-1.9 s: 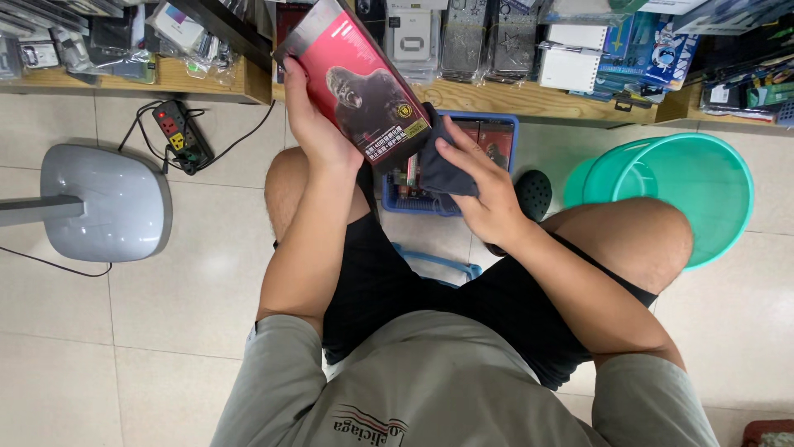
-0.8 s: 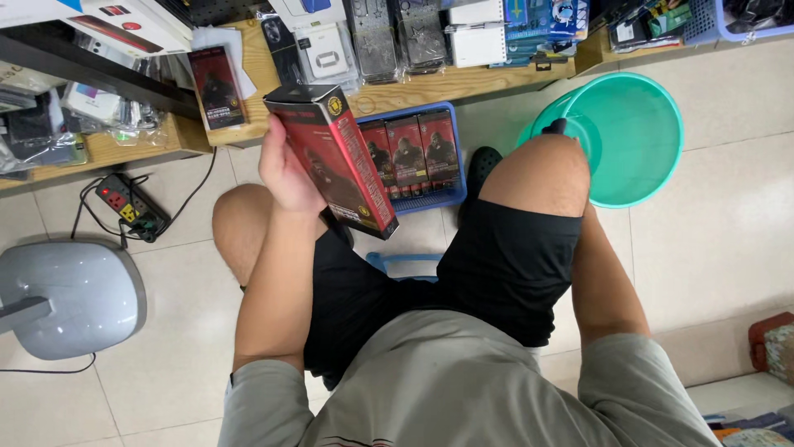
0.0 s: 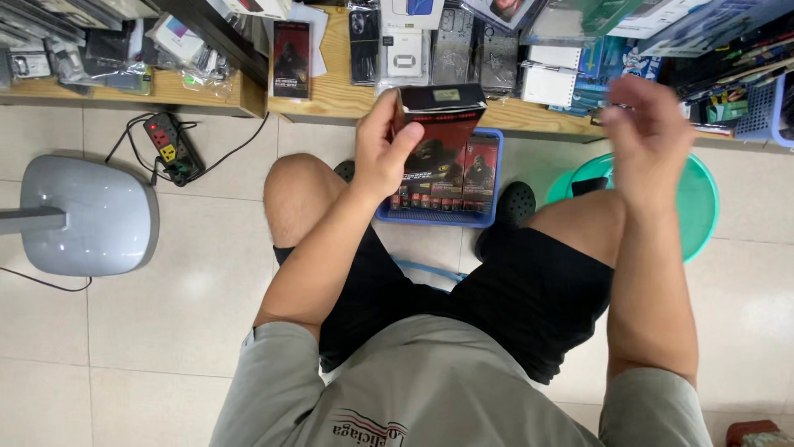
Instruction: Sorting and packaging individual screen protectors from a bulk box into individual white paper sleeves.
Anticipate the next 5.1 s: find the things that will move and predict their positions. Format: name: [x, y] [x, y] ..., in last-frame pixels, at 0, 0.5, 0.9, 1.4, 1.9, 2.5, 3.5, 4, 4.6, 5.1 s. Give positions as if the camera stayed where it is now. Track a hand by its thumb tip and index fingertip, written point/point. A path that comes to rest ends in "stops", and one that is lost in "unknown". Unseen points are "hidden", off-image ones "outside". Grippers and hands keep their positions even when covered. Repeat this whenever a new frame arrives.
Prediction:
red gorilla-print box: [437, 130] [459, 121] [452, 131] [459, 146] [460, 146] [462, 139] [458, 121] [453, 113] [405, 52] [428, 42]
stack of white paper sleeves: hidden hidden hidden hidden hidden hidden hidden hidden [496, 116] [512, 91]
left hand: [410, 122]/[419, 103] [468, 140]/[430, 67] [452, 160]/[439, 84] [448, 172]/[467, 96] [438, 173]/[467, 97] [446, 174]/[454, 84] [449, 160]/[442, 76] [461, 152]/[423, 67] [469, 108]/[531, 62] [450, 36]/[507, 22]
right hand: [627, 101]/[638, 82] [465, 127]/[487, 103] [502, 137]/[479, 107] [477, 139]/[490, 130] [481, 156]/[485, 134] [480, 144]/[495, 110] [475, 152]/[480, 132] [468, 142]/[481, 135] [531, 88]/[478, 64] [527, 106]/[513, 67]

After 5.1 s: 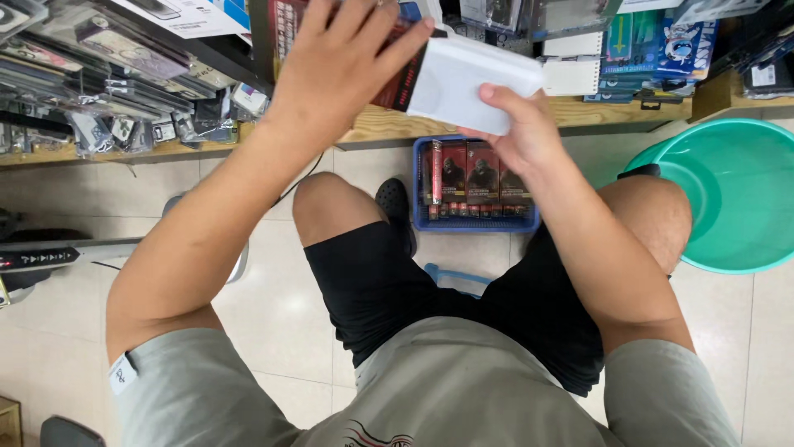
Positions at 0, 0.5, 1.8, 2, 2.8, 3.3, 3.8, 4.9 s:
red gorilla-print box: [360, 56] [400, 79] hidden hidden hidden hidden hidden hidden
stack of white paper sleeves: [474, 84] [564, 55] [475, 128] [467, 148] [448, 120] [448, 123] [451, 120] [449, 102]
left hand: [383, 48]/[419, 26] [425, 125]/[375, 43] [453, 101]/[502, 129] [448, 167]/[472, 153] [436, 144]/[437, 113] [445, 150]/[438, 108] [445, 149]/[434, 109] [434, 130]/[420, 101]
right hand: [479, 94]/[480, 63] [593, 49]/[578, 28] [498, 119]/[495, 97] [483, 115]/[489, 69] [472, 114]/[480, 116] [457, 126]/[470, 119] [460, 120]/[473, 115] [468, 103]/[480, 101]

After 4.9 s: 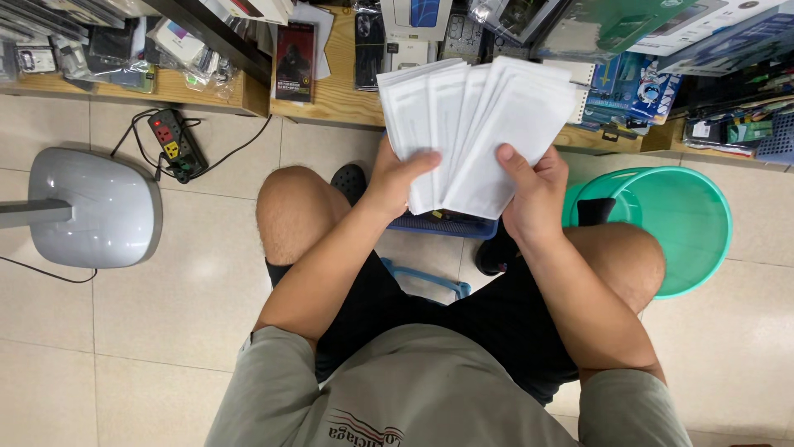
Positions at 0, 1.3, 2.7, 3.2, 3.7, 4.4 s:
stack of white paper sleeves: [474, 134] [478, 124] [471, 124] [463, 139] [460, 143] [476, 122]
left hand: [453, 162]/[437, 123] [421, 131]/[426, 122] [444, 140]/[435, 120] [372, 124]/[415, 112] [413, 137]/[463, 111] [429, 149]/[419, 112]
right hand: [496, 142]/[507, 140] [521, 125]/[526, 123] [509, 126]/[515, 124] [506, 141]/[505, 129] [492, 145]/[493, 138] [543, 127]/[540, 120]

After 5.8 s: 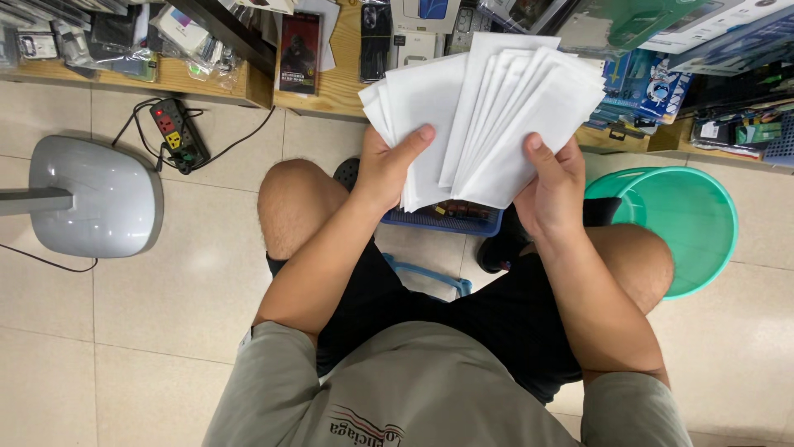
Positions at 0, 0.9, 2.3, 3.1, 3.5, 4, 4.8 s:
red gorilla-print box: hidden hidden hidden [437, 211] [437, 211] [443, 178] [445, 179]
stack of white paper sleeves: [478, 122] [470, 133] [428, 151] [476, 139] [509, 126] [504, 146] [477, 174]
left hand: [437, 130]/[428, 100] [420, 121]/[436, 108] [437, 172]/[420, 87] [410, 146]/[448, 75] [459, 128]/[460, 108] [442, 228]/[433, 202] [387, 293]/[388, 291]
right hand: [533, 127]/[537, 120] [504, 137]/[507, 129] [482, 151]/[435, 141] [477, 170]/[477, 141] [507, 133]/[506, 122] [496, 149]/[511, 157] [495, 182]/[496, 179]

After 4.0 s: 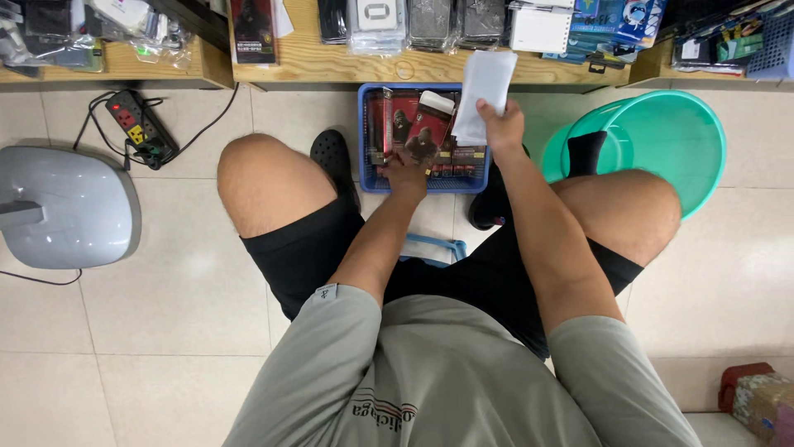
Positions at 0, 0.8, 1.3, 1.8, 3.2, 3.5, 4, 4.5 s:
stack of white paper sleeves: [484, 94] [460, 131] [468, 133] [469, 133] hidden [469, 104] stops
single white paper sleeve: hidden hidden hidden hidden [413, 74] [412, 84] [409, 93] [417, 94]
left hand: [430, 189]/[418, 165] [383, 260]/[383, 258] [411, 255]/[404, 246] [419, 231]/[415, 209] [365, 43]/[452, 42] [368, 59]/[455, 68] [364, 73]/[450, 73] [375, 78]/[454, 85]
right hand: [476, 100]/[493, 107] [479, 138]/[480, 135] [454, 159]/[478, 143] [491, 143]/[497, 154] [431, 141]/[433, 148] [428, 152]/[429, 147] [427, 156]/[424, 166] [431, 157]/[427, 158]

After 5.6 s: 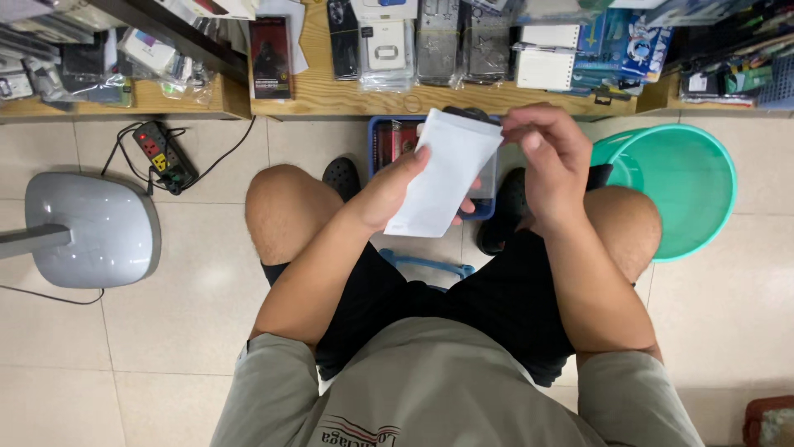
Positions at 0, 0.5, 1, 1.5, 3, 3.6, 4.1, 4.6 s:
single white paper sleeve: [442, 173] [461, 199] [474, 215] [470, 224] [433, 199] [427, 199] [404, 175] [425, 189]
black glass screen protector: [471, 115] [506, 151] [524, 146] [609, 116] [452, 154] [442, 152] [402, 131] [437, 151]
left hand: [419, 145]/[476, 173] [459, 184]/[486, 198] [471, 221]/[503, 199] [464, 233]/[496, 215] [421, 157]/[474, 161] [411, 155]/[460, 158] [374, 144]/[432, 136] [395, 148]/[459, 145]
right hand: [528, 135]/[516, 111] [512, 142]/[515, 145] [576, 115]/[505, 105] [742, 70]/[646, 49] [512, 175]/[499, 96] [476, 202]/[446, 144] [450, 229]/[412, 200] [513, 139]/[494, 118]

